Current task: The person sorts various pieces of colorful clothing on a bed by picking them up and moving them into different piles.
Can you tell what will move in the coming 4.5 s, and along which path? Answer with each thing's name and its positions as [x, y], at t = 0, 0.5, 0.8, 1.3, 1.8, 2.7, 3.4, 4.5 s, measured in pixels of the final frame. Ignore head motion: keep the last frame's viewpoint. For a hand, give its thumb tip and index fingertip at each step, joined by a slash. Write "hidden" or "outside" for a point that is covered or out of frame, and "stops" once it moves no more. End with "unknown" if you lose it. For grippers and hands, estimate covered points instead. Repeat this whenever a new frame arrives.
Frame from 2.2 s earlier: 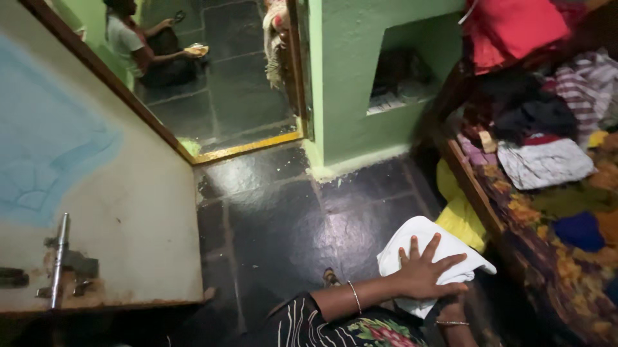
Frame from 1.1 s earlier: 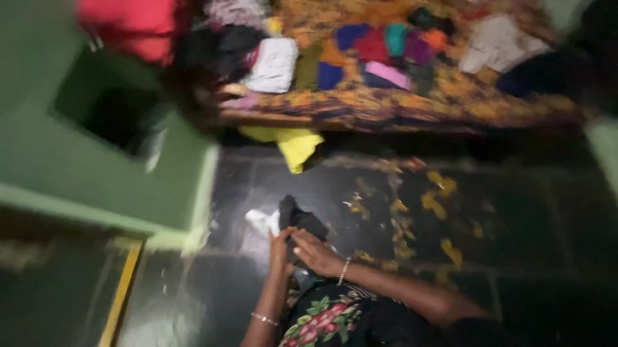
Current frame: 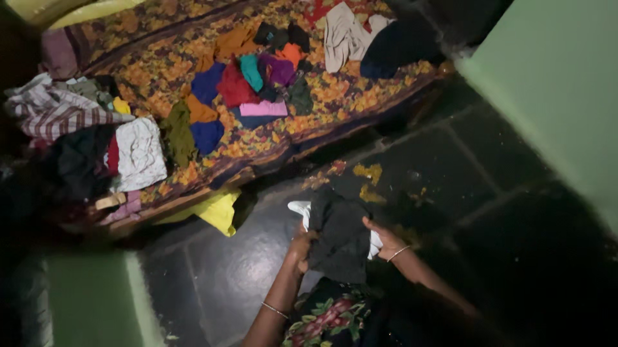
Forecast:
folded white and dark grey clothes bundle: [338, 236] [347, 185] [348, 148] [342, 90] stops
cream garment: [348, 37] [348, 37] [348, 37] [348, 37] [348, 37] [364, 12] [338, 16] [397, 100]
left hand: [320, 237]/[314, 211] [331, 177]/[333, 167] [333, 134]/[332, 127] [324, 89]/[317, 81] [347, 93]/[345, 88] [360, 10]/[357, 11] outside [432, 48]/[419, 45]
right hand: [366, 220]/[352, 221] [364, 174]/[358, 172] [362, 131]/[358, 128] [358, 77]/[362, 73] [367, 57]/[374, 42] [365, 14]/[363, 26] [366, 48]/[355, 44] [430, 96]/[410, 89]

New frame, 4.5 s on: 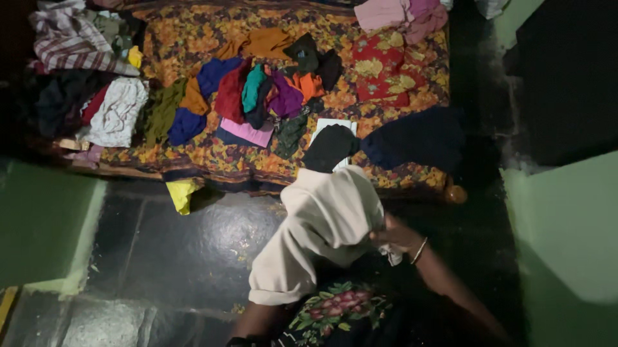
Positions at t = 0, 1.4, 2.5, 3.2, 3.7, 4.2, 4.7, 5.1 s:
cream garment: [317, 229] [333, 209] [334, 266] [332, 207] [342, 240] [319, 223] [383, 189] [436, 122]
left hand: [334, 227]/[336, 207] [255, 230]/[257, 239] [276, 284]/[277, 282] [336, 220]/[336, 217] [323, 239]/[310, 203] [319, 227]/[322, 211] [294, 201]/[285, 183] [268, 215]/[265, 203]
right hand: [371, 236]/[363, 212] [408, 214]/[404, 214] [394, 269]/[392, 261] [341, 219]/[343, 218] [347, 238]/[334, 226] [338, 237]/[328, 214] [390, 166]/[397, 156] [401, 149]/[401, 137]

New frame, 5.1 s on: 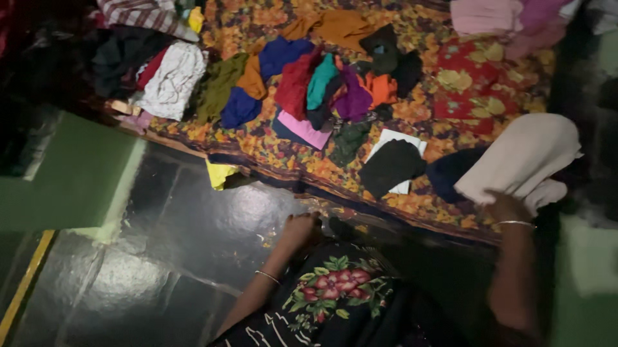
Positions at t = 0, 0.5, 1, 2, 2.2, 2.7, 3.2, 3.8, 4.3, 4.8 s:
cream garment: [521, 162] [487, 173] stops
red patterned garment: [295, 85] [295, 85] [295, 85] [299, 74] [305, 81] [307, 88] stops
mustard orange leggings: [330, 27] [330, 27] [330, 27] [330, 27] [330, 27] [330, 27] [312, 30] [260, 85] [236, 125] [239, 138]
left hand: [320, 233]/[317, 218] [297, 219]/[291, 205] [282, 163]/[280, 153] [312, 100]/[309, 89] [320, 120]/[321, 116] [293, 149]/[295, 134] [262, 165]/[263, 167] [216, 115]/[202, 95] [181, 128]/[189, 126] [199, 173]/[199, 149]
right hand: [484, 194]/[486, 181] [362, 184]/[359, 178] [318, 108]/[321, 114] [319, 101]/[327, 98] [324, 117]/[327, 119] [284, 82]/[288, 78] [250, 89]/[256, 88] [204, 123]/[192, 117] [212, 152]/[206, 150] [218, 161]/[212, 142]

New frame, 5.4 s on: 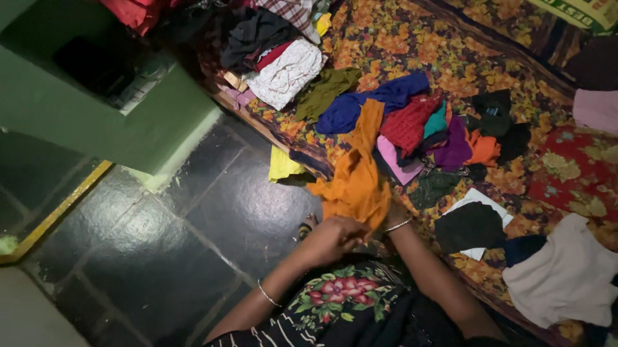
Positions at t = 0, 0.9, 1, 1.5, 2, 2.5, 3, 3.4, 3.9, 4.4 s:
mustard orange leggings: [357, 183] [356, 172] [353, 179] [337, 206] [350, 201] [342, 213] [344, 200] [327, 226] [292, 229] [291, 231]
left hand: [360, 243]/[370, 232] [362, 227]/[347, 193] [351, 227]/[343, 200] [308, 216]/[318, 210] [334, 195]/[337, 191] [321, 200]/[325, 203] [344, 227]/[348, 232] [304, 216]/[310, 218] [281, 199]/[287, 199] [273, 200]/[278, 198]
right hand: [365, 181]/[352, 170] [335, 180]/[334, 167] [332, 186]/[330, 173] [354, 210]/[349, 197] [346, 219]/[342, 200] [374, 243]/[370, 238] [358, 206]/[351, 193] [364, 211]/[362, 209] [329, 230]/[324, 227] [358, 249]/[350, 242]

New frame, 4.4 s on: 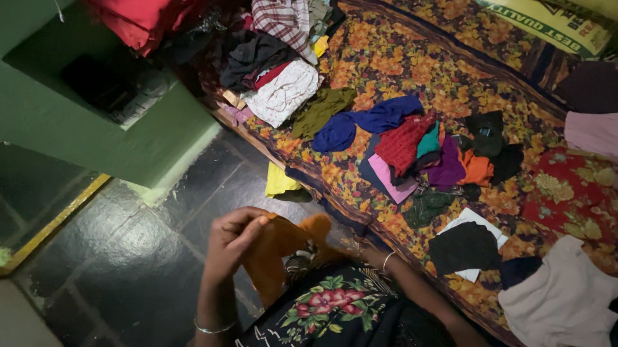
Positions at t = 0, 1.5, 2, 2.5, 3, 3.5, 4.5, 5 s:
mustard orange leggings: [285, 249] [359, 189] [370, 192] [386, 180] [369, 196] [343, 205] [378, 213] [357, 231]
left hand: [262, 221]/[267, 219] [341, 197]/[346, 201] [343, 203]/[343, 201] [335, 206]/[338, 203] [347, 198]/[347, 198] [338, 190]/[342, 186] [313, 185]/[326, 173] [354, 197]/[365, 188]
right hand: [352, 268]/[344, 261] [382, 199]/[380, 168] [402, 197]/[393, 172] [416, 195]/[407, 170] [400, 212]/[391, 189] [406, 212]/[406, 191] [426, 186]/[427, 169] [355, 219]/[347, 209]

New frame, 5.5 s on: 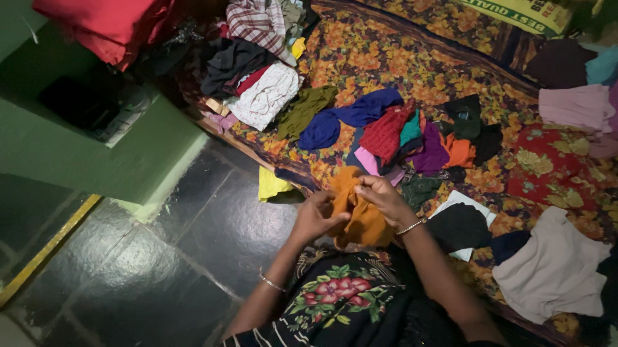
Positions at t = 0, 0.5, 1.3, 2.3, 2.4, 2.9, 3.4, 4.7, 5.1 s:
mustard orange leggings: [357, 212] [357, 213] [365, 199] [341, 202] [344, 205] [353, 218] [347, 195] [348, 209] [338, 189]
left hand: [343, 215]/[333, 198] [344, 198]/[341, 188] [307, 194]/[304, 196] [285, 175]/[278, 168] [306, 181]/[299, 172] [328, 183]/[325, 175] [286, 157]/[292, 148] [348, 181]/[344, 162] [321, 164]/[331, 147]
right hand: [358, 189]/[351, 190] [361, 189]/[358, 179] [390, 171]/[375, 167] [370, 182]/[364, 183] [365, 185]/[358, 189] [367, 194]/[362, 178] [412, 159]/[401, 156] [358, 165]/[355, 157] [363, 190]/[362, 161]

